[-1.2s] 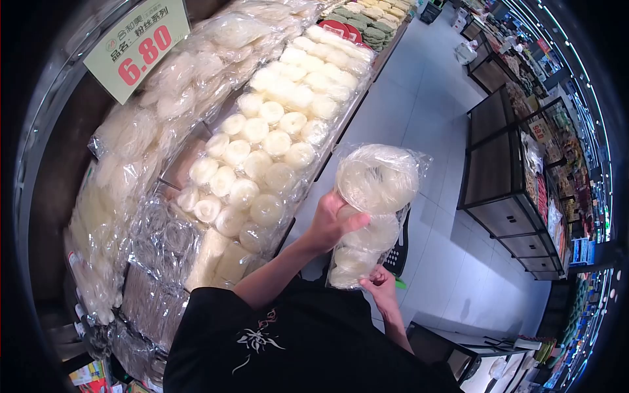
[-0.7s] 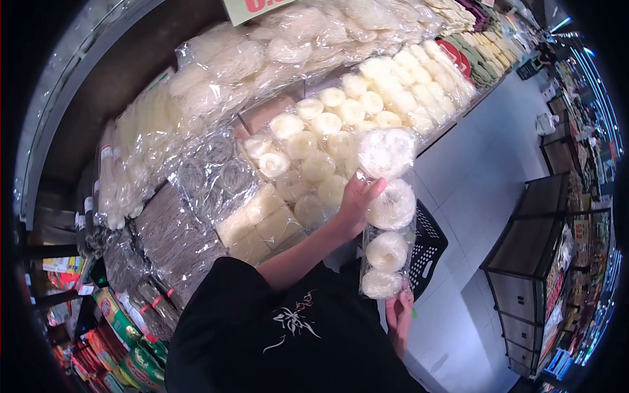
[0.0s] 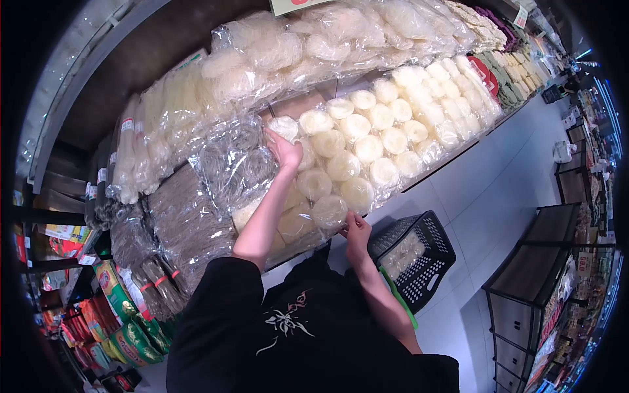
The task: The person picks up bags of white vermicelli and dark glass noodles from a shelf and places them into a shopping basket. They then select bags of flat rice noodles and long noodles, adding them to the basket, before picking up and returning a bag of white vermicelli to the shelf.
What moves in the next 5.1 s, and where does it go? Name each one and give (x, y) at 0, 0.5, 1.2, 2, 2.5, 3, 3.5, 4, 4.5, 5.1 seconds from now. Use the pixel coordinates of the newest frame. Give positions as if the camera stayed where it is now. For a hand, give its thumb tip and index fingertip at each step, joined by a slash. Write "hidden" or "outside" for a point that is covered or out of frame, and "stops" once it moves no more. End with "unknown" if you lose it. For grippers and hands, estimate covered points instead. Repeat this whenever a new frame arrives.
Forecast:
bag of white vermicelli nests: (409, 258) (409, 258) (409, 258) (409, 258) (409, 258) (410, 258) (427, 257) (480, 266) (491, 265) (506, 239)
black shopping basket with green handle: (413, 261) (413, 261) (423, 258) (429, 259) (418, 256) (415, 256) (415, 258) (414, 248) (432, 247) (432, 247)
left hand: (297, 141)/(267, 130) (312, 148)/(282, 133) (342, 185)/(327, 161) (415, 294)/(418, 289) (410, 293)/(411, 292) (410, 294)/(411, 293) (419, 288)/(423, 289) (441, 276)/(445, 275) (496, 236)/(493, 244) (531, 222)/(531, 220)
right hand: (350, 211)/(342, 211) (347, 216)/(339, 222) (404, 296)/(404, 296) (417, 281)/(416, 280) (394, 272)/(399, 274) (395, 268)/(401, 271) (418, 265)/(419, 267) (471, 282)/(472, 286) (482, 301)/(485, 303) (466, 291)/(473, 274)

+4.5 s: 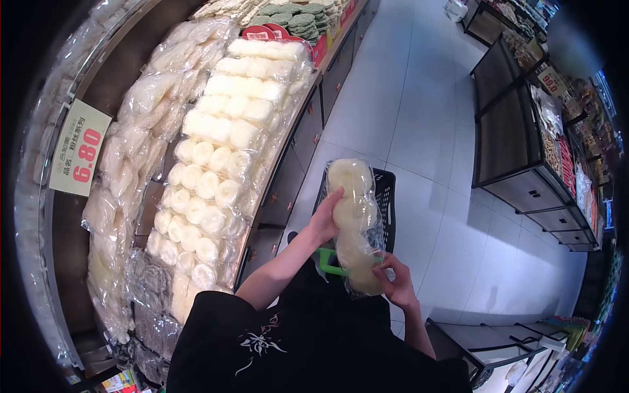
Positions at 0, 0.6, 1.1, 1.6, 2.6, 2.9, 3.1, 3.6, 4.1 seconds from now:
bag of white vermicelli nests: (356, 224) (311, 200) (252, 229) (201, 191) (169, 192) (167, 198) (167, 199) (201, 189) (204, 156)
left hand: (337, 187)/(358, 190) (267, 180)/(302, 157) (215, 211)/(222, 202) (172, 184)/(179, 177) (173, 166)/(176, 148) (172, 164)/(175, 147) (173, 164)/(177, 146) (185, 175)/(202, 166) (175, 150)/(161, 154)
right hand: (375, 272)/(380, 272) (334, 278)/(334, 252) (316, 261)/(313, 257) (244, 194)/(252, 206) (174, 246)/(172, 241) (173, 255)/(173, 253) (171, 257)/(170, 255) (230, 208)/(234, 214) (245, 161)/(251, 161)

